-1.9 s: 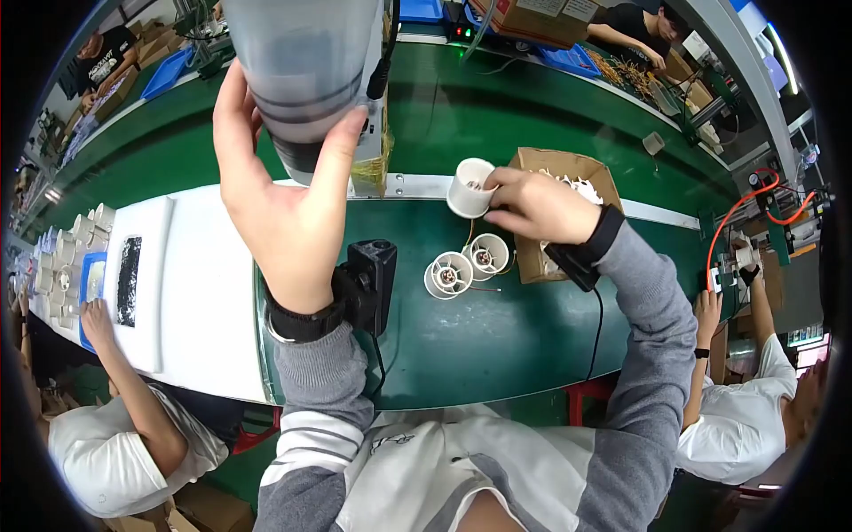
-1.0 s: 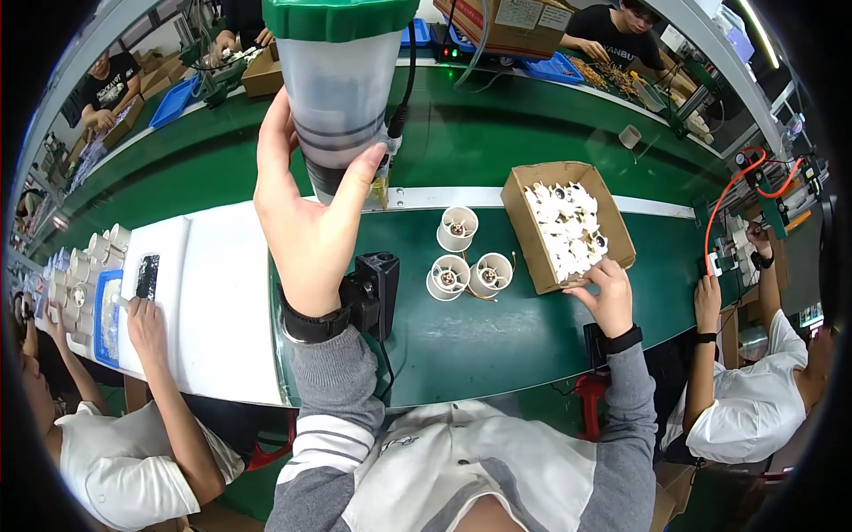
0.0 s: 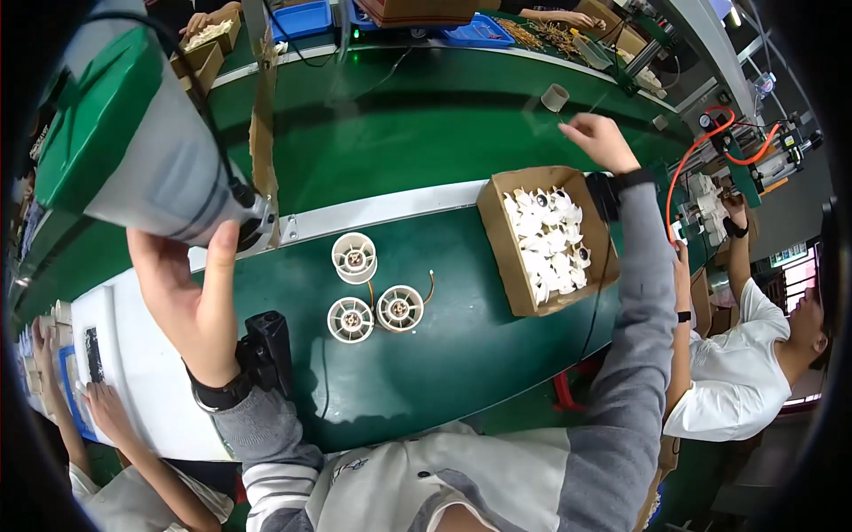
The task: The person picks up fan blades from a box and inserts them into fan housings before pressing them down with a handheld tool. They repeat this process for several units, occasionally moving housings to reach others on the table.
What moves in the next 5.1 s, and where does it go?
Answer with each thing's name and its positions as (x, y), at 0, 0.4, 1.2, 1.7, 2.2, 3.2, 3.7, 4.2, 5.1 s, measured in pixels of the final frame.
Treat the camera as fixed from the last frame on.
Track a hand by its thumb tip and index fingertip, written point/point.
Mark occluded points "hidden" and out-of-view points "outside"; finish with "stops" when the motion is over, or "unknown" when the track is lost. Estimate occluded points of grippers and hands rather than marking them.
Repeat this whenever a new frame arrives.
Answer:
translucent dispenser bottle with green lid: (153, 153) (124, 235) (268, 203) (312, 275) (337, 254) (334, 272) (356, 264) (388, 274) (380, 284)
white cylindrical fan housing: (554, 97) (548, 97) (373, 290) stops
left hand: (222, 220)/(157, 179) (199, 256)/(142, 235) (272, 221)/(224, 158) (316, 278)/(280, 176) (329, 248)/(308, 159) (338, 248)/(319, 159) (349, 258)/(327, 156) (391, 278)/(389, 167) (384, 276)/(374, 177)
right hand: (562, 129)/(572, 135) (530, 111)/(540, 107) (421, 307)/(397, 271) (378, 314)/(371, 237) (344, 283)/(345, 176) (408, 299)/(344, 185) (364, 283)/(363, 180) (405, 307)/(379, 215) (396, 316)/(363, 220)

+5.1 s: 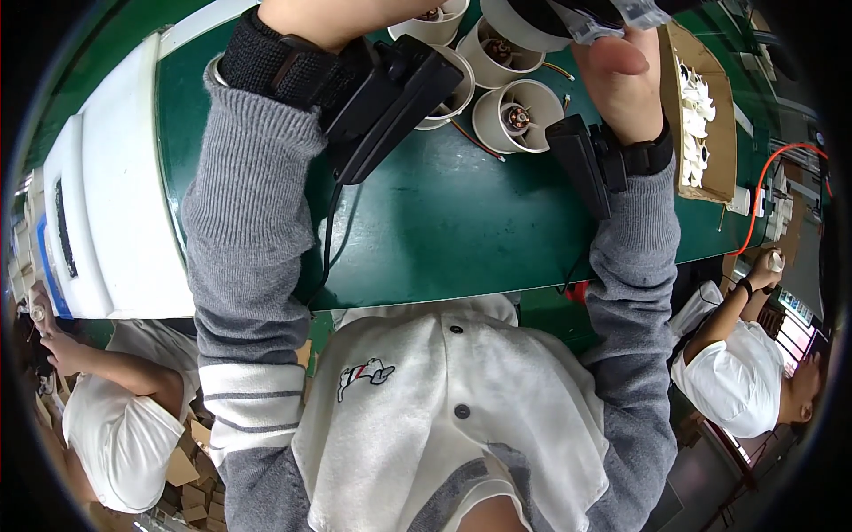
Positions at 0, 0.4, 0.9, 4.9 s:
translucent dispenser bottle with green lid: (572, 19) (569, 19) (586, 25) (645, 78)
right hand: (666, 63)/outside (656, 61)/outside (687, 81)/outside (638, 155)/(578, 29)

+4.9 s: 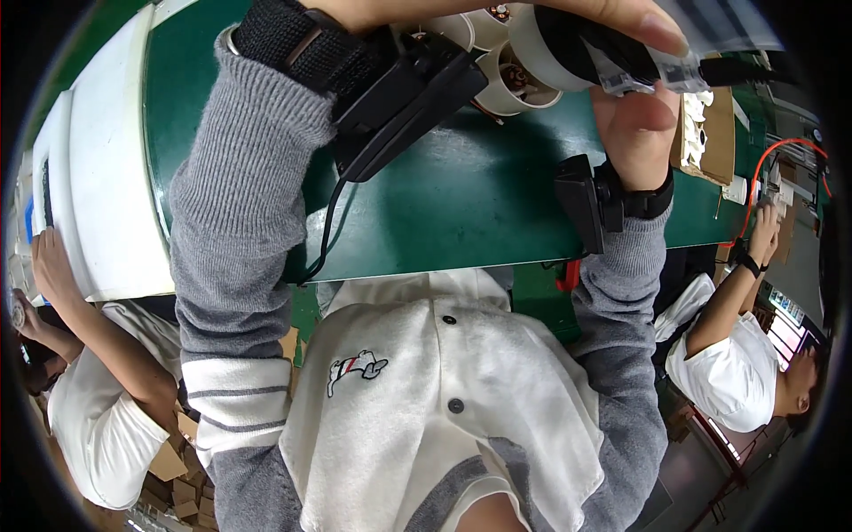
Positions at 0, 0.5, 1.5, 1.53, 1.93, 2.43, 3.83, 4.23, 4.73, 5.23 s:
translucent dispenser bottle with green lid: (639, 47) hidden outside outside outside (605, 28) (601, 24) (598, 15) hidden hidden
white cylindrical fan housing: (735, 190) (735, 190) (542, 196) (519, 187) (444, 120) stops
right hand: (634, 122)/(568, 2) (692, 113)/(724, 63) (569, 237)/(571, 225) (548, 229)/(546, 217) (705, 120)/(647, 8) (609, 57)/(566, 28) (505, 65)/(528, 15) (538, 67)/(546, 22) outside outside

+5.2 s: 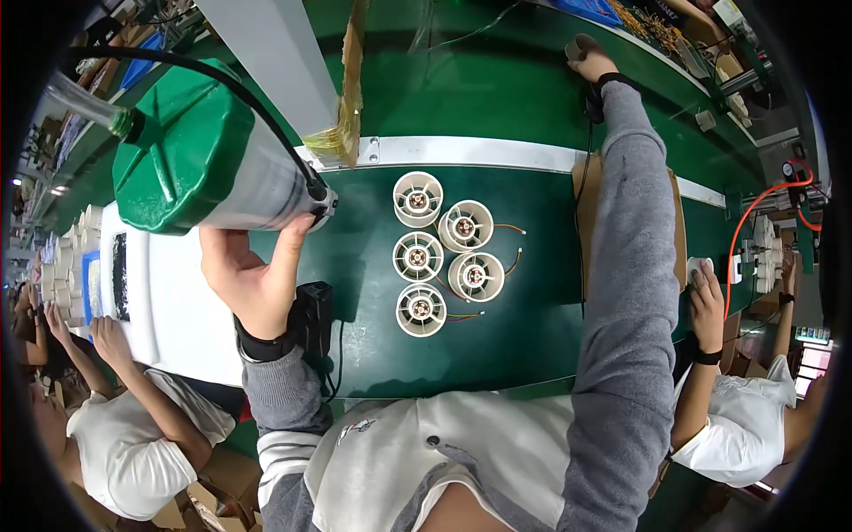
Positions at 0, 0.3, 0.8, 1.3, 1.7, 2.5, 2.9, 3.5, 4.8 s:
translucent dispenser bottle with green lid: (220, 160) (262, 148) (388, 211) (564, 260) (561, 270) (558, 268) (558, 270) (524, 292) (463, 287)
white cylindrical fan housing: (580, 51) (557, 92) (495, 302) (494, 292) stops
white cylindrical fan housing: hidden hidden (684, 270) (684, 270) (684, 270) (684, 270) (684, 270) (684, 270) (493, 369)
left hand: (300, 222)/(234, 193) (335, 218)/(266, 167) (381, 241)/(321, 169) (567, 318)/(547, 177) (539, 343)/(548, 204) (531, 337)/(547, 206) (535, 335)/(548, 206) (525, 320)/(518, 181) (480, 296)/(401, 148)
right hand: (549, 48)/(560, 42) (578, 131)/(578, 114) (523, 338)/(526, 325) (624, 350)/(618, 199) (555, 345)/(583, 221) (548, 341)/(574, 219) (547, 342)/(575, 218) (623, 342)/(646, 205) (485, 395)/(481, 352)

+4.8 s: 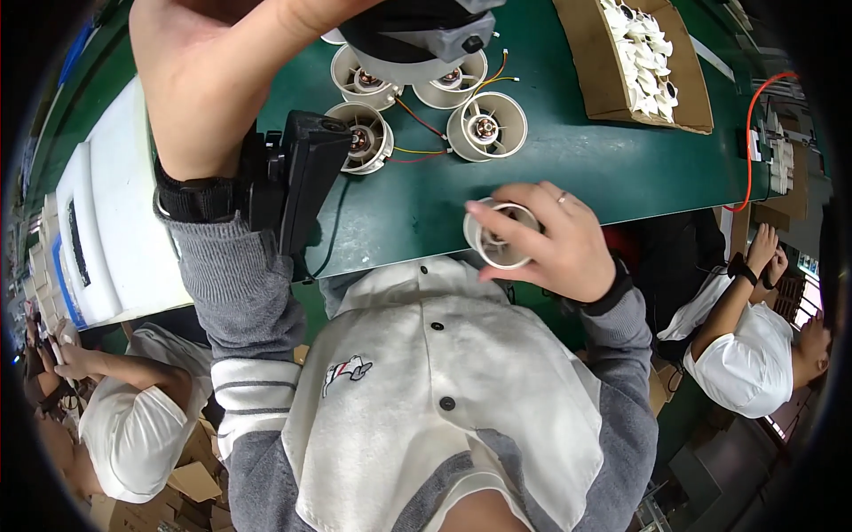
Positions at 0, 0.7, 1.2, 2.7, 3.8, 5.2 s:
translucent dispenser bottle with green lid: (419, 27) (228, 16) (423, 3) (584, 23) (555, 11) outside
white cylindrical fan housing: (503, 234) (425, 157) stops
left hand: outside (105, 36)/outside outside unknown
right hand: (496, 274)/(484, 207) (554, 217)/(565, 158) (646, 73)/outside (700, 54)/outside (653, 33)/outside (580, 146)/(504, 18)

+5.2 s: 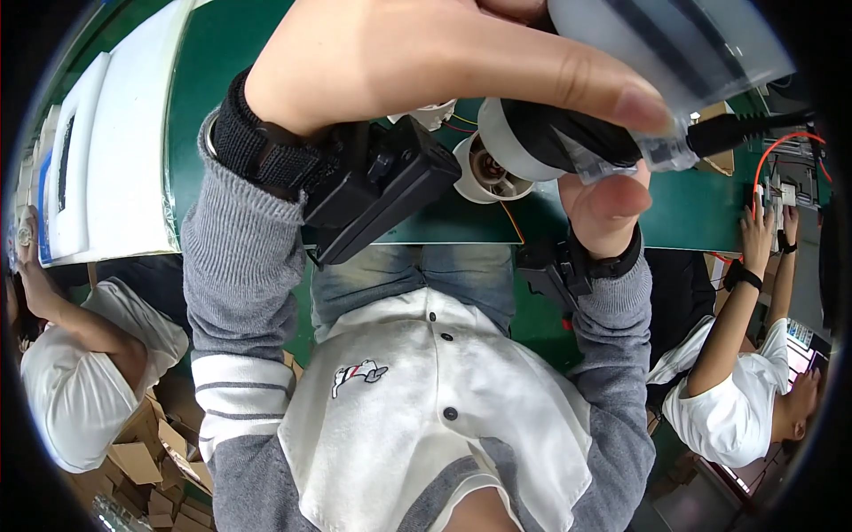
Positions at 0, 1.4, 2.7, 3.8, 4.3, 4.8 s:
translucent dispenser bottle with green lid: (646, 66) (644, 40) outside outside (684, 46) (670, 67)
white cylindrical fan housing: hidden hidden outside (583, 143) (586, 131) (586, 131)
left hand: (689, 89)/outside (548, 53)/outside outside (648, 26)/outside (713, 84)/outside (682, 122)/(708, 18)
right hand: (650, 202)/(597, 71) (608, 183)/(579, 14) outside (614, 215)/(599, 200) (661, 178)/(656, 154) (687, 150)/(654, 68)

